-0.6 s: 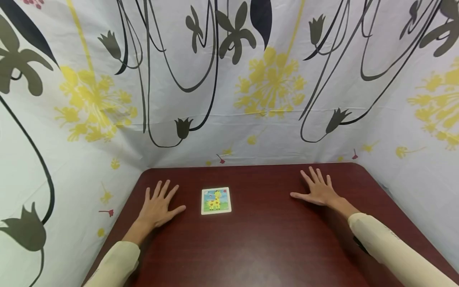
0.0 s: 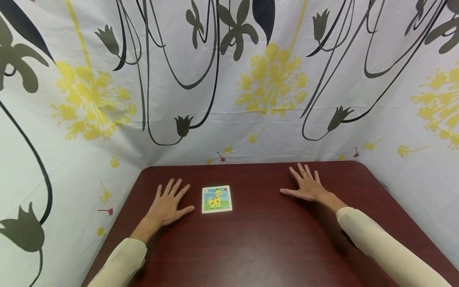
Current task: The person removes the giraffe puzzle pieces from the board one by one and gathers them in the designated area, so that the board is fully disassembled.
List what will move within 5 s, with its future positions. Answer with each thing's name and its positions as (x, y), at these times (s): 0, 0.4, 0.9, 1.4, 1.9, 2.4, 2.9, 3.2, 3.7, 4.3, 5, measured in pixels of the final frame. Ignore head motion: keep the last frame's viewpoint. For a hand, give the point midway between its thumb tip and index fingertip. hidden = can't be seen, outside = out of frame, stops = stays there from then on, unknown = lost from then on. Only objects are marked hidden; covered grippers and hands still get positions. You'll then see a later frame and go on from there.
left hand: (194, 196) (201, 199) (209, 201) (211, 203) stops
right hand: (291, 179) (281, 178) (268, 179) (257, 180) (244, 181) (230, 185) (220, 191) (216, 193) stops

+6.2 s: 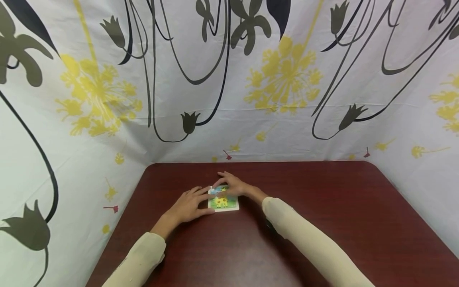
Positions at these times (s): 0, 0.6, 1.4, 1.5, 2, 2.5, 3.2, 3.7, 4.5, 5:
blue sky corner puzzle piece: (214, 190) (214, 190) (214, 190) (214, 190) (214, 190) (214, 190) (213, 190) (213, 190) (240, 181) (246, 184)
right hand: (220, 193) (220, 192) (219, 192) (219, 192) (218, 193) (218, 193) (217, 191) (217, 190) (244, 179) (250, 181)

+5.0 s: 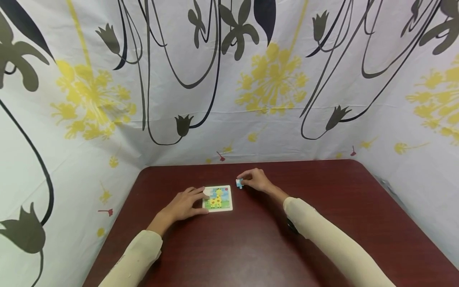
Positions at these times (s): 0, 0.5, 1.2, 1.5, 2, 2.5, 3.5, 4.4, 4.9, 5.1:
blue and yellow giraffe head puzzle piece: (217, 191) (217, 191) (217, 191) (217, 191) (217, 191) (216, 190) (217, 190) (224, 183) (240, 182) (243, 182)
right hand: (243, 181) (245, 182) (236, 181) (228, 185) (219, 189) (217, 193) (216, 192) (225, 183) (242, 179) (248, 180)

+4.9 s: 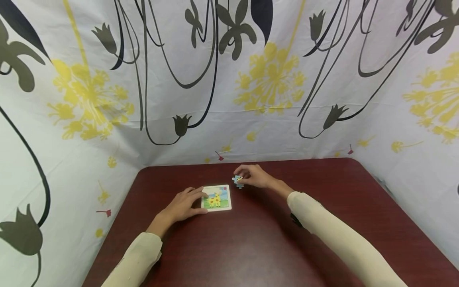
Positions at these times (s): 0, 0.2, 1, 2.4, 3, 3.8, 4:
blue and yellow giraffe head puzzle piece: (238, 181) (241, 181) (253, 182) hidden (255, 182) stops
right hand: (241, 179) (246, 179) (257, 181) (239, 183) (224, 191) stops

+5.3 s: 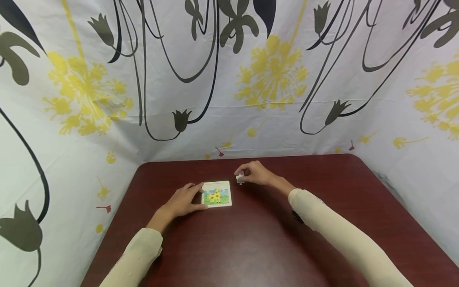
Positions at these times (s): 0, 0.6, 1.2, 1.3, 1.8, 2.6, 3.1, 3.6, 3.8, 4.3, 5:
blue corner puzzle piece with red mark: (240, 177) (259, 172) (269, 177) stops
right hand: (241, 178) (261, 170) (272, 175) (271, 175) (271, 176) (251, 178) (236, 184) (221, 187) (216, 189) (214, 193) (215, 193)

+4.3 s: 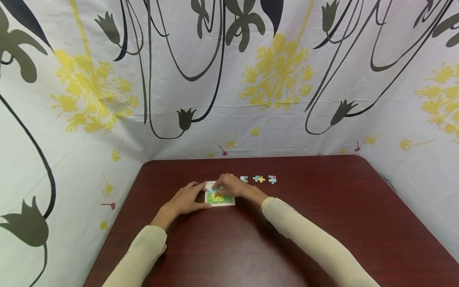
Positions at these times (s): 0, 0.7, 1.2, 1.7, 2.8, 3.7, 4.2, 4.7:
blue, green and yellow edge puzzle piece: (211, 194) (211, 193) (211, 193) (211, 192) (211, 191) (235, 184) (243, 187) (245, 188)
right hand: (218, 193) (218, 193) (218, 192) (219, 192) (218, 190) (241, 183) (250, 185) (251, 187)

